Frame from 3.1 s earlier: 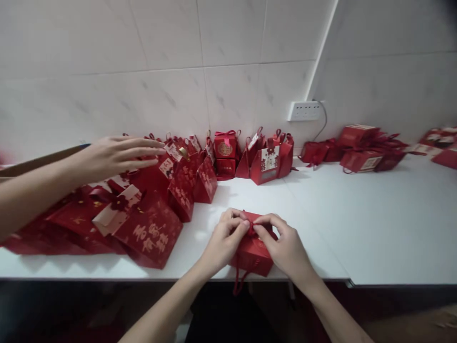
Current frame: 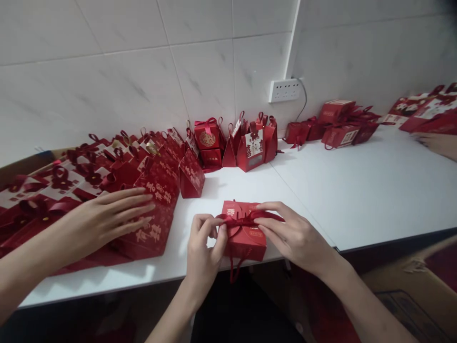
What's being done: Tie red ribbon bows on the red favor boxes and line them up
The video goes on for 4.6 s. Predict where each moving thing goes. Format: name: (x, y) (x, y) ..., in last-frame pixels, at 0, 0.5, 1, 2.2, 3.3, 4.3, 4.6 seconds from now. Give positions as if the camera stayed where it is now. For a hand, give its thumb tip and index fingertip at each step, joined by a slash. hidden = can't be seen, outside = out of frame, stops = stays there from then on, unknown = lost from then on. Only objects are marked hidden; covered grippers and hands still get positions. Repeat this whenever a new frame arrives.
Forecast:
red favor box with gold characters and ribbon bow: (243, 232) (244, 230) (245, 230) (251, 240) (250, 236) stops
left hand: (221, 225)/(225, 226) (225, 222)/(224, 231) (226, 222)/(224, 232) (224, 234)/(224, 240) (230, 238)/(250, 227) (230, 231)/(234, 215) (227, 224)/(225, 238)
right hand: (264, 225)/(254, 221) (257, 227)/(253, 221) (259, 219)/(260, 227) (224, 220)/(230, 222) (268, 209)/(273, 218) (263, 219)/(272, 236) (263, 219)/(270, 236)

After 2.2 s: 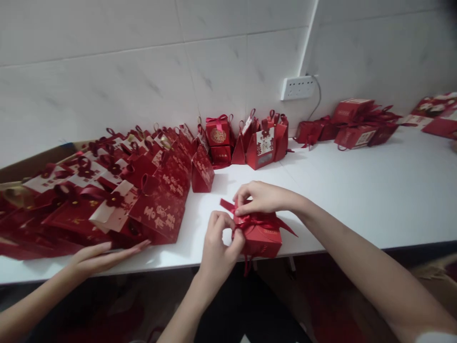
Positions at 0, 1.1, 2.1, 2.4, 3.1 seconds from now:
left hand: (232, 226)/(232, 232) (238, 230)/(258, 221) (238, 224)/(242, 208) (236, 217)/(234, 230) (237, 220)/(231, 237)
right hand: (233, 213)/(238, 216) (276, 203)/(281, 213) (271, 213)/(279, 230) (272, 213)/(278, 230) (283, 220)/(276, 214)

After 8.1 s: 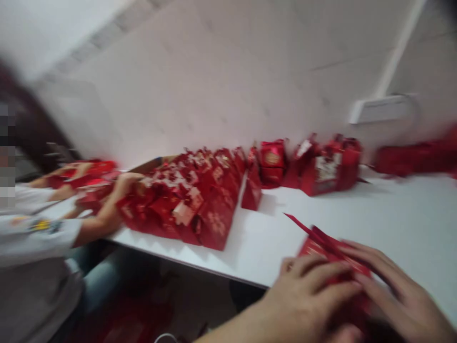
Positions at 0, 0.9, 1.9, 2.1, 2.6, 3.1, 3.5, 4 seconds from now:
red favor box with gold characters and ribbon bow: (336, 276) (339, 271) (332, 263) (333, 262) (334, 263) (332, 264) stops
left hand: outside/(373, 298) (322, 264)/(315, 276) (339, 296)/(334, 331) (343, 301)/(330, 328) (333, 301)/(321, 322) (296, 210)/(279, 231) (307, 233)/(294, 246) (296, 243)/(293, 262)

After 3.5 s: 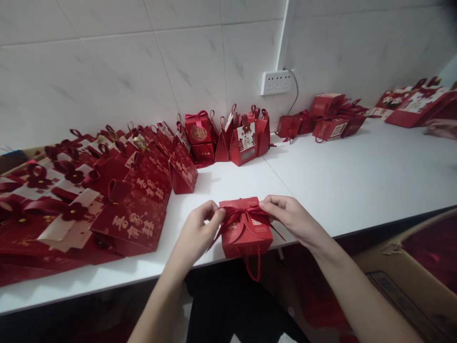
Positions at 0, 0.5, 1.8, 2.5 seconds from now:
red favor box with gold characters and ribbon bow: (245, 228) (246, 229) (302, 233) hidden
left hand: (225, 208)/(217, 224) (219, 220)/(217, 239) (290, 256)/(294, 256) (386, 271)/(392, 261)
right hand: (257, 203)/(263, 215) (257, 201)/(251, 210) (297, 252)/(355, 213) unknown

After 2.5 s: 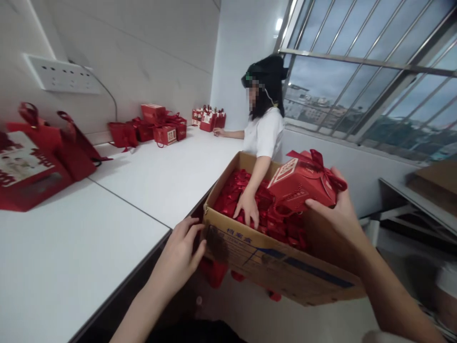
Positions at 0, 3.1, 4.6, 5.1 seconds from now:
left hand: (202, 236)/(204, 226) (217, 228)/(219, 208) (217, 230)/(219, 209) (215, 241)/(212, 205)

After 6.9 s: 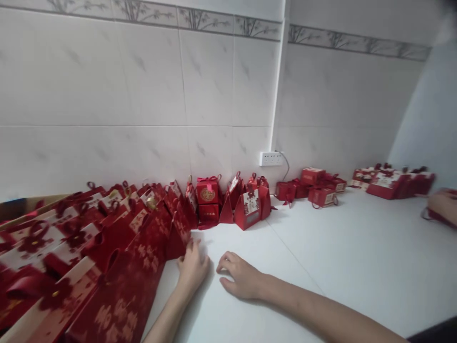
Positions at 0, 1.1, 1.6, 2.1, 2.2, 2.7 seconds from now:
red favor box with round gold emblem and ribbon: (286, 191) (286, 189) (288, 189) (286, 190) (269, 203) (235, 257)
right hand: (224, 277)/(218, 271) (280, 194)/(286, 185) (282, 192)/(294, 188) (302, 179)/(297, 180) (277, 187)/(275, 188) (246, 223)/(244, 231)

